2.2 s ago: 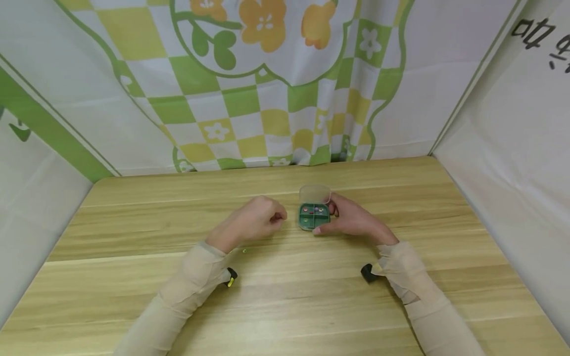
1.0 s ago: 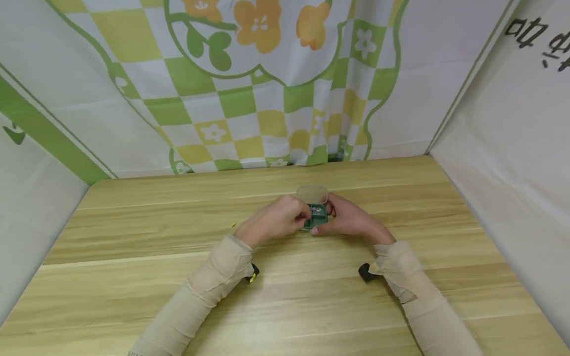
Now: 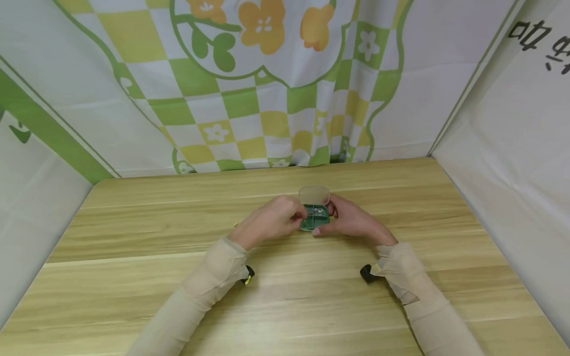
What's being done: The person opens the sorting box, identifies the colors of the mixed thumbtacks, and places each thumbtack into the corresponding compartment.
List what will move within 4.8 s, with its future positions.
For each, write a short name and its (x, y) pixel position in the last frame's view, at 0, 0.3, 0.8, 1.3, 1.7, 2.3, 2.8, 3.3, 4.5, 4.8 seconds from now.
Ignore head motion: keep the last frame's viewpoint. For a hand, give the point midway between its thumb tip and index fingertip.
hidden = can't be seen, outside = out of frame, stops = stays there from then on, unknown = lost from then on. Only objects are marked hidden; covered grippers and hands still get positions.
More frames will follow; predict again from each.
green thumbtack: (244, 251) (244, 251) (244, 251) (244, 251) (246, 249) (245, 250) (248, 244) (254, 240) (283, 222) (289, 221)
left hand: (293, 221) (280, 225) (249, 234) (235, 246) (239, 252) (237, 252) (238, 246) (244, 241) (272, 224) (278, 221)

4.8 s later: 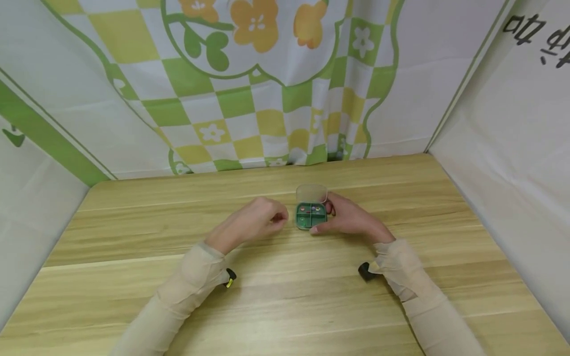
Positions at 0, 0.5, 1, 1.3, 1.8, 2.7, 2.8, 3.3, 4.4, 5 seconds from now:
green thumbtack: (287, 220) (295, 215) (302, 215) hidden hidden hidden hidden hidden hidden hidden
left hand: (276, 221) (286, 216) (290, 217) (294, 219) (297, 219) (298, 217) (297, 217) (295, 217) (251, 220) (222, 237)

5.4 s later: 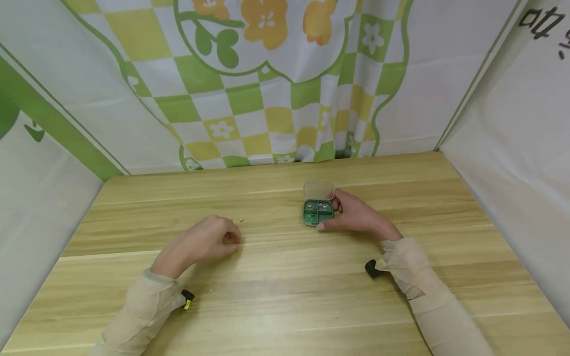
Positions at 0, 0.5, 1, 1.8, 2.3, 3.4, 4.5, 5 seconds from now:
left hand: (232, 243) (234, 244) (232, 246) (233, 246) (246, 231) (300, 214) (315, 217) (317, 217)

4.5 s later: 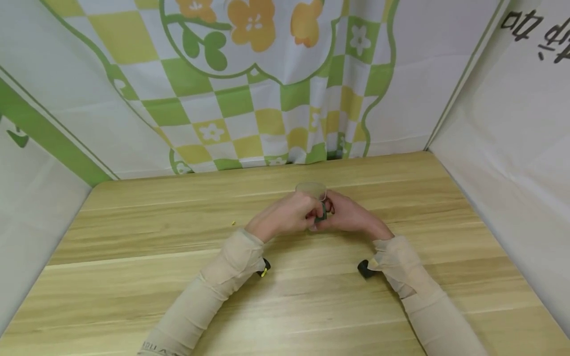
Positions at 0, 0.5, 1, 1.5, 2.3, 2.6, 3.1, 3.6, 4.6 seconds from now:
yellow thumbtack: (233, 223) (233, 223) (233, 223) hidden hidden hidden hidden hidden (247, 220)
left hand: (307, 218) (309, 218) (306, 216) (284, 211) (230, 210) (229, 218) (229, 221) (228, 221) (237, 221)

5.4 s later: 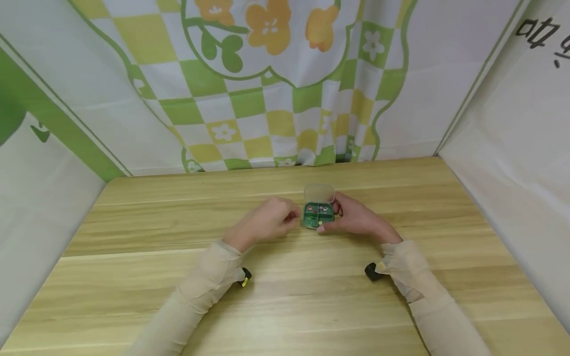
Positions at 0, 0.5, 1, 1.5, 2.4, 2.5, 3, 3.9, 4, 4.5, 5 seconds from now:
green sorting box with clear lid: (319, 213) (319, 213) (319, 213) (319, 213) (319, 213) (319, 213) (318, 214) (303, 204) stops
yellow thumbtack: (321, 223) (321, 223) (321, 223) (321, 223) (321, 223) (321, 223) (320, 225) (305, 209) hidden hidden hidden
yellow thumbtack: (298, 218) hidden hidden hidden hidden hidden hidden (312, 208) hidden hidden hidden
left hand: (287, 220) (304, 216) (312, 220) (316, 217) (299, 208) (294, 207) (298, 200) (291, 192) (291, 194) (293, 197) (294, 200)
right hand: (314, 218) (314, 218) (313, 219) (313, 217) (314, 218) (314, 218) (315, 221) (304, 189) (304, 190) (304, 193) (303, 197)

